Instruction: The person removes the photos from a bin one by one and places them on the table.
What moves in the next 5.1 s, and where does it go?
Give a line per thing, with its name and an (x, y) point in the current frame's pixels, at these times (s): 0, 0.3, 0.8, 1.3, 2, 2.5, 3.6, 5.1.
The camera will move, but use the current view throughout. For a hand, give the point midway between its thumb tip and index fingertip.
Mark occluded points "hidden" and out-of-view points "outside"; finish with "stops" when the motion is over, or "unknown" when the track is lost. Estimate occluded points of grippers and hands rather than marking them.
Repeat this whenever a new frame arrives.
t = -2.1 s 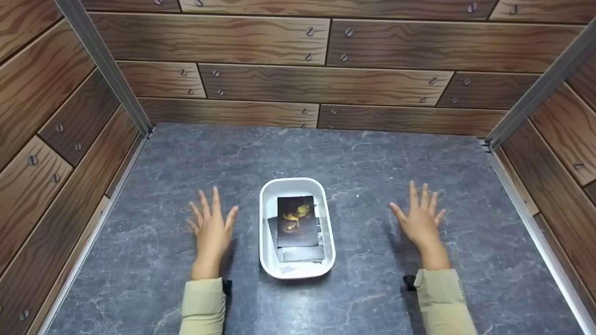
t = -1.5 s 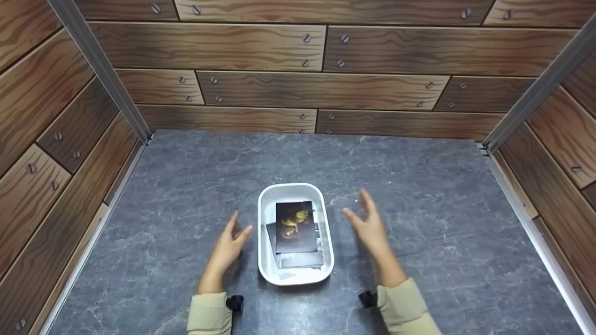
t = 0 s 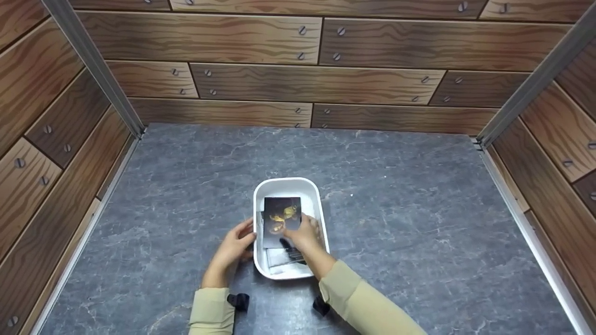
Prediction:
dark photo with golden figure: (282, 222) (280, 224) (280, 223) (280, 223) (284, 208) (325, 165) (337, 172) (330, 174)
right hand: (302, 224) (301, 224) (302, 223) (304, 222) (311, 210) (349, 173) (358, 180) (353, 170)

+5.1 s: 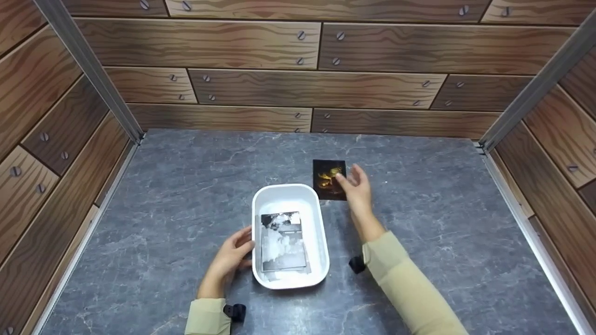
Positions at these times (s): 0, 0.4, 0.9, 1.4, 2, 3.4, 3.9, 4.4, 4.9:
black-and-white photo of a busy scene: (283, 241) (283, 241) (283, 241) (282, 242) (281, 242) (285, 223) (324, 186) (371, 171) (374, 179)
right hand: (353, 176) (319, 205) (301, 230) (303, 238) (303, 238) (309, 222) (348, 189) (393, 176) (396, 184)

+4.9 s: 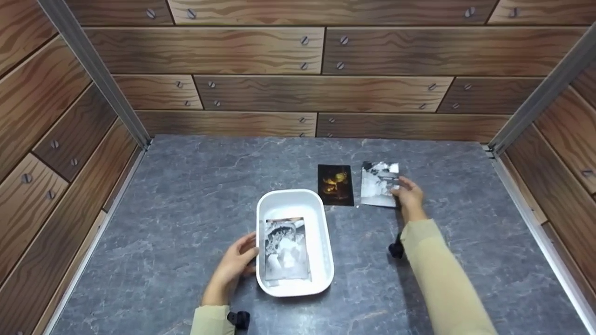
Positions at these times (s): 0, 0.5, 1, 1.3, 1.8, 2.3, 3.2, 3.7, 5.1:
black-and-white photo with round arch pattern: (287, 248) (287, 248) (287, 248) (287, 248) (287, 248) (287, 248) (287, 248) (285, 248) (288, 231)
right hand: (403, 189) (400, 188) (399, 188) (408, 179) (393, 166) (336, 197) (303, 241) (307, 242) (312, 227)

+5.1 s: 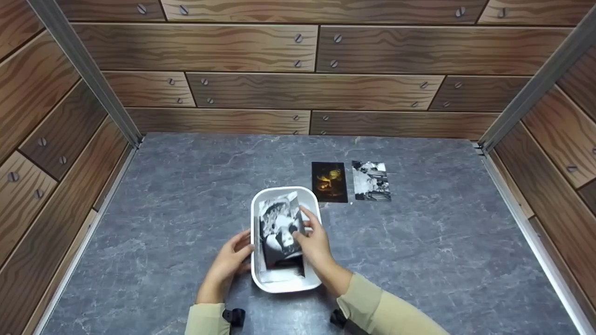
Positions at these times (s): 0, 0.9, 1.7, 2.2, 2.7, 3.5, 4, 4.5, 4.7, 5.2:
black-and-white photo with round arch pattern: (282, 228) (375, 165) (422, 182) (416, 183) stops
right hand: (306, 224) (396, 172) (440, 186) (437, 191) (430, 191) (438, 168) (386, 161) (307, 214) (295, 227) (292, 242)

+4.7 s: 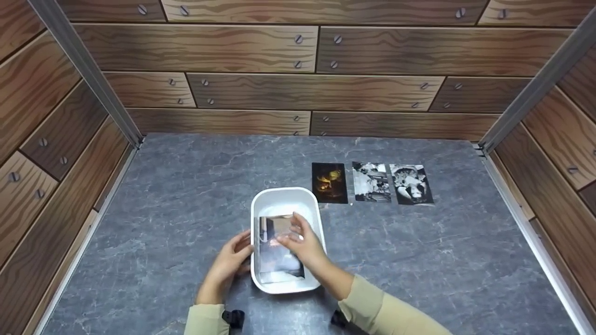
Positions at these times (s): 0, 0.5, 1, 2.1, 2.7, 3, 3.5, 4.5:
brown and red color photo: (280, 246) (280, 245) (280, 245) (278, 243) (278, 233) (289, 211) (373, 172) hidden
right hand: (295, 228) (292, 242) (297, 240) (301, 238) (303, 236) (318, 218) (396, 187) unknown

